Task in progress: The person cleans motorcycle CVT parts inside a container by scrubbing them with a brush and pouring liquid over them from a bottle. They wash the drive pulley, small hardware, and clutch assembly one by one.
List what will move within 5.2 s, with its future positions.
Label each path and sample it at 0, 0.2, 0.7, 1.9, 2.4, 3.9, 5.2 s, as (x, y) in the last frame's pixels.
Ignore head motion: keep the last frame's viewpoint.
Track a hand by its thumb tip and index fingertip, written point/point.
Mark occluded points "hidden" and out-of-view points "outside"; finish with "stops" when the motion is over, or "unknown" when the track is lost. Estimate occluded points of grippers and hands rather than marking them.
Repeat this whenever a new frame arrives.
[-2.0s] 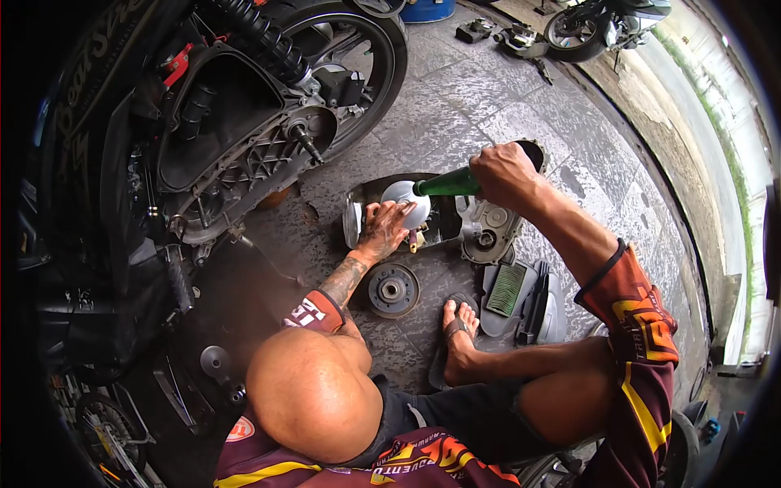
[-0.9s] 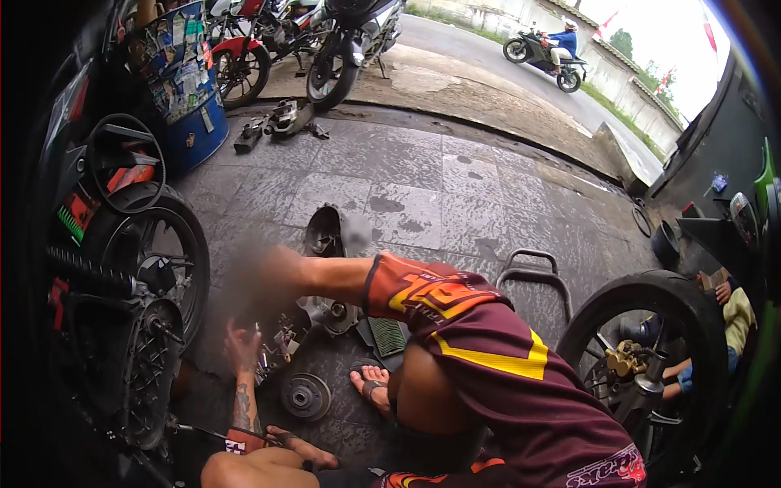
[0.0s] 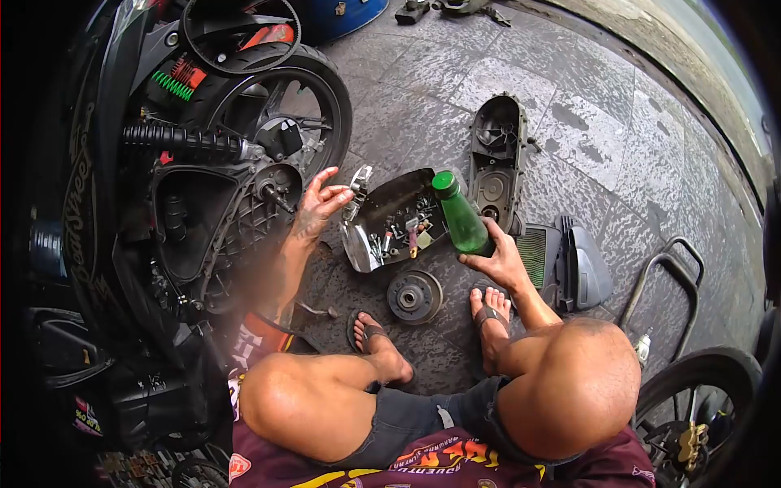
green plastic bottle: (461, 217) (467, 236) (468, 266) (458, 271) stops
silver drive pulley face: (358, 192) (355, 195) (390, 215) (379, 215) (378, 213) (335, 289) (294, 357)
left hand: (350, 194)/(339, 169) (346, 199)/(335, 170) (392, 227)/(374, 189) (383, 232)/(373, 193) (382, 225)/(360, 194) (325, 323)/(296, 308) (304, 365)/(285, 361)
right hand: (461, 259)/(474, 219) (460, 267)/(470, 225) (457, 282)/(470, 249) (480, 298)/(500, 266) (495, 291)/(519, 266) (506, 276)/(514, 254) (503, 282)/(506, 262)

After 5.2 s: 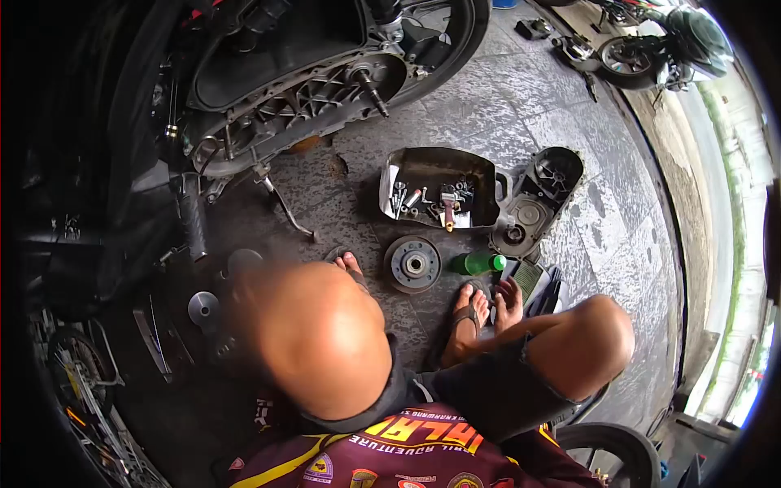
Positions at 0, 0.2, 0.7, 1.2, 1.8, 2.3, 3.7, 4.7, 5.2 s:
wooden-handled cleaning brush: (449, 210) (449, 210) (449, 210) (470, 176) (445, 190) (461, 176) (436, 179) (460, 169) (447, 181)
small bolts, nuts and spacers: (417, 200) (417, 200) (417, 200) (417, 200) (428, 198) (442, 185) (419, 192) (441, 189) (431, 193)
left hand: (265, 282)/(246, 267) (296, 248)/(288, 227) (419, 193)/(419, 175) (418, 186)/(426, 173) (418, 201)/(415, 173) (426, 208)/(440, 183) (404, 195)/(407, 180) (423, 195)/(433, 182) (419, 200)/(423, 190)
right hand: (499, 292)/(510, 277) (522, 285)/(527, 274) (504, 198)/(496, 188) (471, 181)/(465, 171) (442, 196)/(436, 193) (458, 177)/(462, 174) (432, 188)/(432, 181) (455, 174)/(457, 171) (447, 188)/(441, 182)

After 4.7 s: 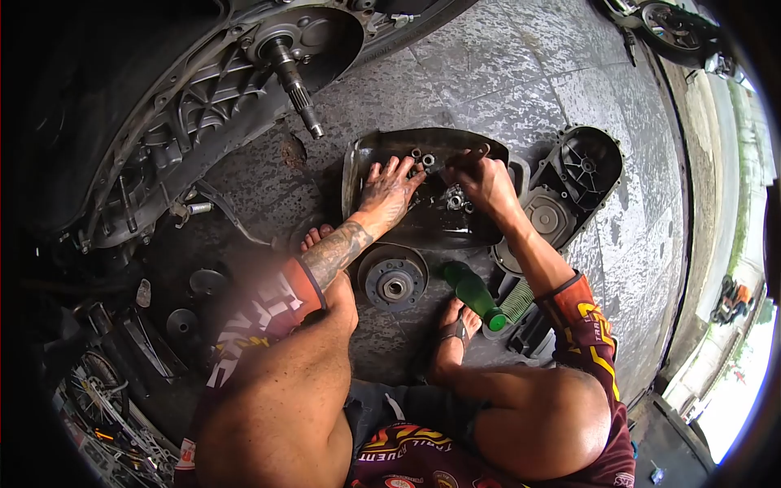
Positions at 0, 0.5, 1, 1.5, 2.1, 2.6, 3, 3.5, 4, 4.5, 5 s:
wooden-handled cleaning brush: (461, 162) (442, 191) (443, 194) (443, 194) (486, 169) (471, 184) (447, 184) (441, 190) (484, 162) (510, 181) (510, 178)
small bolts, nuts and spacers: (433, 178) (420, 183) (423, 182) (426, 182) (429, 187) (423, 192) (418, 190) (411, 206) (454, 205) stops
left hand: (409, 189)/(423, 171) (403, 193)/(409, 181) (411, 193)/(418, 186) (414, 196)/(419, 189) (408, 201)/(418, 192) (409, 178)/(414, 170) (404, 184)/(422, 170) (394, 196)/(397, 172) (432, 240)/(439, 213) (395, 321)/(433, 298) (375, 312)/(436, 281)
right hand: (453, 170)/(457, 163) (441, 201)/(432, 191) (439, 203)/(437, 193) (440, 208)/(435, 198) (477, 179)/(482, 175) (463, 191)/(465, 186) (452, 186)/(445, 175) (445, 204)/(446, 197) (472, 177)/(470, 165) (538, 186)/(546, 170) (506, 312)/(518, 291)

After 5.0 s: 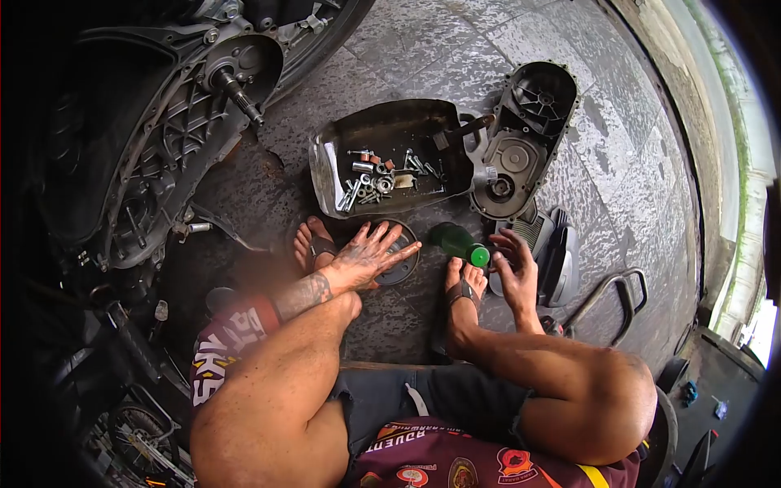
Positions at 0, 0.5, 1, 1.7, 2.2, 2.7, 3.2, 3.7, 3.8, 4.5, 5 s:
green plastic bottle: (459, 243) (459, 243) (459, 244) (465, 214) (462, 171) (441, 160) (480, 156) (465, 166) (446, 172) (368, 143) (385, 121)
round clutch assembly: (392, 253) (399, 268) (384, 161) (385, 159) (371, 157) stops
left hand: (374, 289)/(421, 242) (390, 299)/(413, 237) (385, 189)/(401, 118) (405, 157)/(397, 128) (470, 199)/(456, 140) (433, 192)/(410, 132) (365, 143)/(351, 129) (346, 141)/(345, 139) (340, 145)/(344, 142) (323, 146)/(339, 146) (328, 148)/(344, 140)
right hand: (497, 254)/(503, 229) (455, 259)/(462, 212) (455, 255)/(460, 215) (473, 254)/(485, 219) (473, 196)/(468, 130) (526, 141)/(440, 120) (581, 163)/(509, 132) (577, 158)/(497, 140) (557, 159)/(473, 145) (500, 91)/(386, 107) (503, 62)/(411, 80)

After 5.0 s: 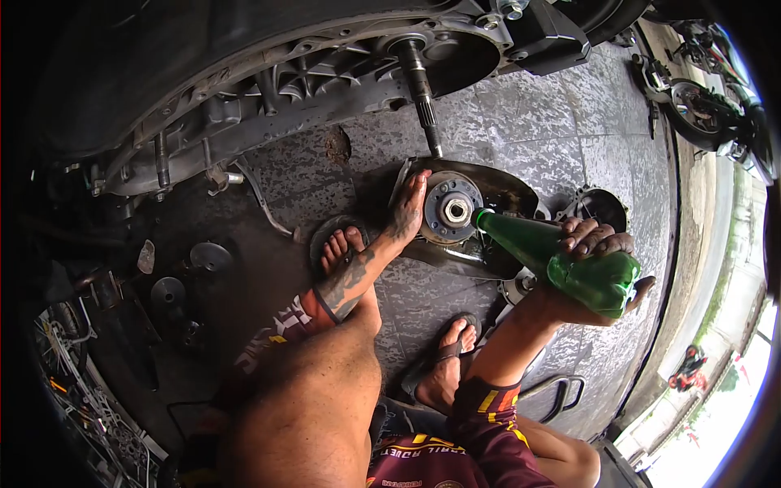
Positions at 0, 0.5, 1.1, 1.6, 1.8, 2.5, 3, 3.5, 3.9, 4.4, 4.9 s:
green plastic bottle: (559, 255) (554, 251) (580, 225) (557, 170) (560, 177) (577, 248) (555, 279) (536, 281) (502, 302) (465, 292) (482, 298)
round clutch assembly: (451, 209) (453, 209) (452, 209) (453, 219) (452, 220) (456, 201) (453, 204) (466, 215) (459, 208) stops
left hand: (421, 176)/(431, 171) (433, 186)/(446, 178) (432, 183)/(432, 172) (425, 183)/(436, 178) (429, 184)/(438, 178) (466, 229)/(481, 174) (463, 230)/(489, 181) (480, 254)/(501, 212) (486, 303)/(526, 267) (460, 296)/(488, 309) (448, 325)/(465, 338)
right hand: (653, 283)/(606, 252) (643, 279)/(606, 241) (664, 246)/(634, 212) (646, 171)/(599, 139) (645, 172)/(597, 146) (643, 270)/(624, 239) (615, 306)/(601, 280) (586, 319)/(586, 289) (579, 298)/(547, 282) (501, 249)/(498, 240) (494, 321)/(507, 293)

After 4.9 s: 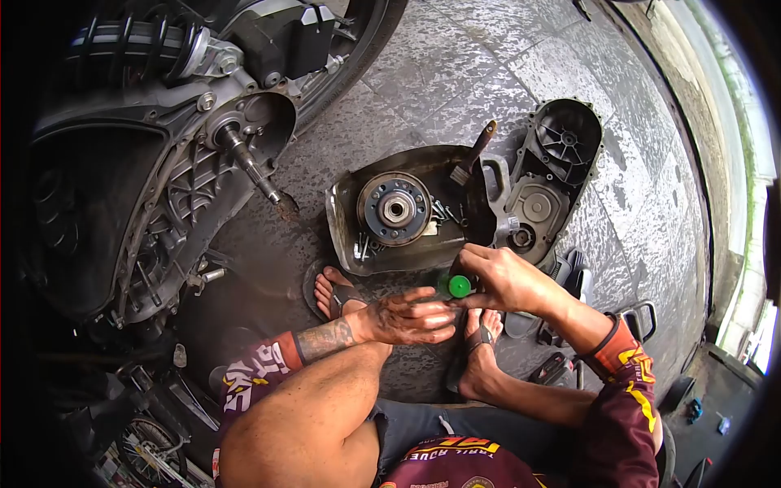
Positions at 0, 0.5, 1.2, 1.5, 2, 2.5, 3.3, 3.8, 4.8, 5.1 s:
wooden-handled cleaning brush: (475, 151) (475, 151) (463, 161) (449, 165) (443, 167) (465, 170) (475, 183) (454, 166) (458, 181) (453, 173)
left hand: (432, 322)/(450, 329) (419, 232)/(410, 170) (404, 236)/(403, 203) (398, 236)/(400, 211) (415, 225)/(387, 181) (401, 231)/(418, 182) (399, 227)/(406, 186) (411, 234)/(411, 178) (409, 222)/(378, 175) (423, 239)/(379, 182)
right hand: (461, 304)/(463, 270) (465, 324)/(460, 285) (460, 166)/(466, 159) (442, 169)/(448, 164) (428, 165)/(431, 162) (463, 171)/(466, 168) (468, 186)/(472, 183) (443, 167)/(445, 162) (447, 187)/(453, 184) (445, 174)/(450, 173)

